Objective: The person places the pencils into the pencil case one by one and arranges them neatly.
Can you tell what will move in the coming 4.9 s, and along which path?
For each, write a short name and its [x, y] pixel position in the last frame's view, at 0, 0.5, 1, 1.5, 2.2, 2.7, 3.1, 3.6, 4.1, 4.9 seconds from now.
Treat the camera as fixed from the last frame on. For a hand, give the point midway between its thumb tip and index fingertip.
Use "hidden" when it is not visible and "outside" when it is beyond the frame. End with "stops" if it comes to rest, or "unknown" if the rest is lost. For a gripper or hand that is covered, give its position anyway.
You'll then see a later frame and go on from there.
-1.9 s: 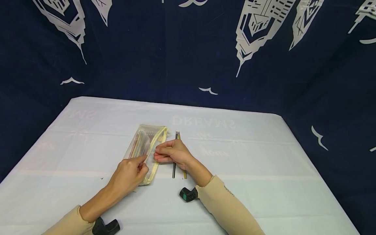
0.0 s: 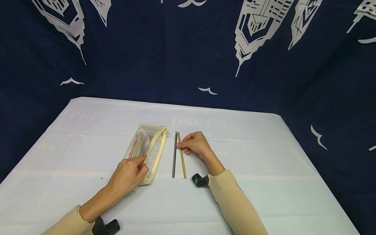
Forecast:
yellow pencil: [182, 155] [182, 155] [183, 155] [183, 155] [185, 157] [186, 157] [186, 154] [180, 150] [166, 148] [157, 155]
right hand: [184, 145] [185, 147] [185, 148] [186, 148] [188, 151] [189, 150] [189, 147] [184, 143] [173, 142] [163, 150]

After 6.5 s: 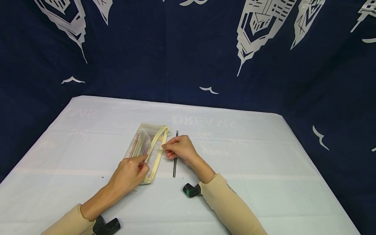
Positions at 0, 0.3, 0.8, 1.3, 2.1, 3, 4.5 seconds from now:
black pencil: [176, 154] [176, 154] [176, 154] [176, 154] [177, 154] [175, 149] [155, 155]
right hand: [167, 147] [175, 146] [179, 146] [179, 147] [181, 147] [180, 141] [162, 150]

